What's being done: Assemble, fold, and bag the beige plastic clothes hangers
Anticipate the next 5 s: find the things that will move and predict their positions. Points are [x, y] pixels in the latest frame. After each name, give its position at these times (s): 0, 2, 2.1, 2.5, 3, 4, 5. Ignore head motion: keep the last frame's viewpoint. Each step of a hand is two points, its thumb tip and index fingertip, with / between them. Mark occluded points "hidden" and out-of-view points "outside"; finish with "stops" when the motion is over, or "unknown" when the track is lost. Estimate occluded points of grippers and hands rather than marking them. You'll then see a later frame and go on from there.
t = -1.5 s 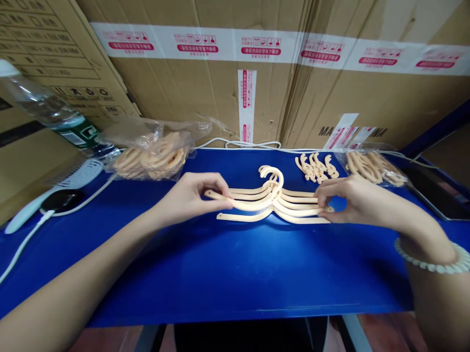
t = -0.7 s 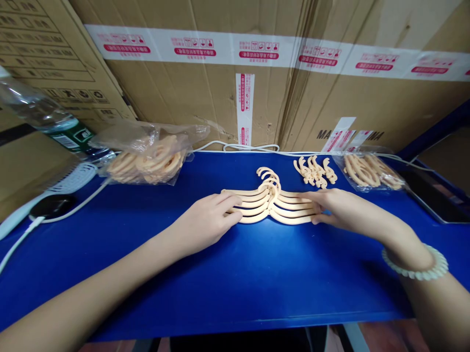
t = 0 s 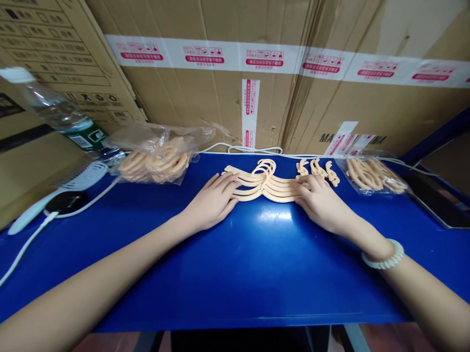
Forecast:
beige plastic hanger: [262, 192] [271, 181] [271, 181] [271, 181] [271, 181] [269, 179] [267, 179]
beige plastic hanger: [263, 187] [271, 175] [271, 175] [271, 175] [271, 175] [269, 174] [267, 174]
beige plastic hanger: [264, 182] [269, 168] stops
bunch of beige plastic hangers: [267, 177] [269, 165] stops
left hand: [238, 199]/[240, 186] [259, 193]/[255, 169] [257, 197]/[255, 172] [253, 212]/[254, 184] [252, 199]/[249, 168] [250, 190]/[251, 170] [239, 193]/[245, 183]

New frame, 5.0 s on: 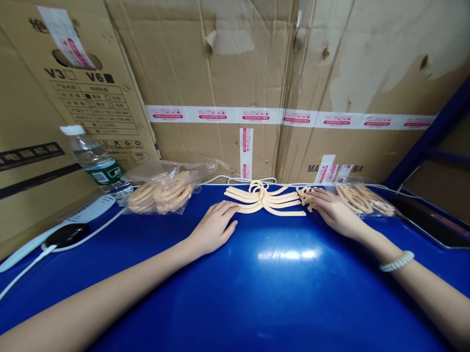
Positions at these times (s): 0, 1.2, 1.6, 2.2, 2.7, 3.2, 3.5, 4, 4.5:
small beige plastic hook clip: hidden hidden hidden hidden [318, 195] [325, 189] [322, 204] [314, 205] [322, 201]
right hand: [315, 204]/[303, 203] [318, 202]/[307, 196] [313, 206]/[305, 201] [319, 197]/[316, 197] [321, 196]/[320, 194] [309, 202]/[309, 202] [305, 208]/[308, 212] [303, 215]/[307, 217] [302, 214]/[308, 215]

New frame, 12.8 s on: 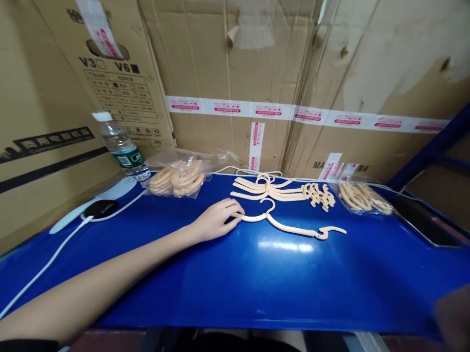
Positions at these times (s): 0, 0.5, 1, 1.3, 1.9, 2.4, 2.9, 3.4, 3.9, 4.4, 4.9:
beige plastic hanger: [267, 215] [265, 209] [266, 207] [266, 204] stops
left hand: [239, 217]/[244, 216] [238, 215]/[240, 218] [239, 218]/[242, 216] [236, 211]/[242, 207] [234, 203]/[243, 196] [235, 204]/[243, 203] [234, 203]/[241, 201] [235, 206]/[243, 205] stops

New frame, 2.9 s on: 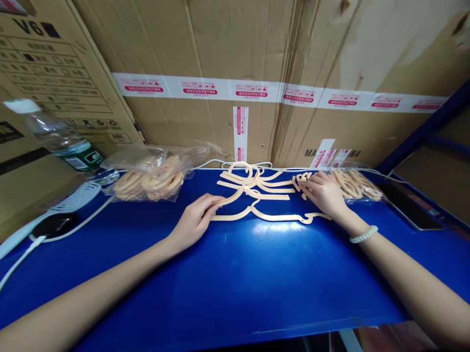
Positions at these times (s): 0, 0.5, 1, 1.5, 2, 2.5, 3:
beige plastic hanger: [245, 189] [247, 197] [245, 197] [246, 200] [247, 199] [244, 191] [248, 209]
small beige plastic hook clip: hidden [303, 188] [313, 189] [305, 190] [310, 187] [318, 182] [313, 211]
left hand: [218, 205]/[226, 201] [219, 208]/[228, 206] [217, 208]/[226, 204] [217, 209]/[226, 205] [216, 210]/[227, 206] [220, 213]/[224, 206] [217, 221]/[219, 221]
right hand: [300, 185]/[297, 188] [305, 186]/[304, 187] [296, 196]/[296, 199] [292, 201]/[297, 204] [292, 199]/[298, 200] [301, 190]/[299, 189] [318, 209]/[316, 208]

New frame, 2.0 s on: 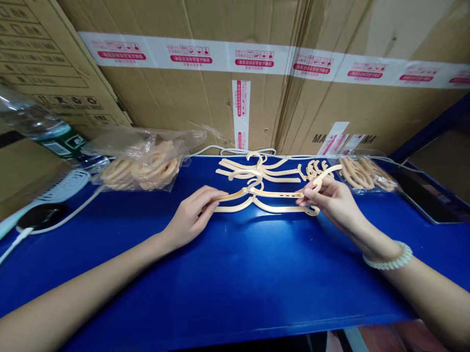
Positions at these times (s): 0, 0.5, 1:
beige plastic hanger: [250, 190] [247, 181] [251, 200]
small beige plastic hook clip: [322, 177] [333, 171] [322, 203]
left hand: [216, 201]/[228, 197] [220, 205]/[224, 197] [217, 213]/[219, 212]
right hand: [302, 190]/[307, 191] [312, 180]/[309, 179] [330, 201]/[326, 200]

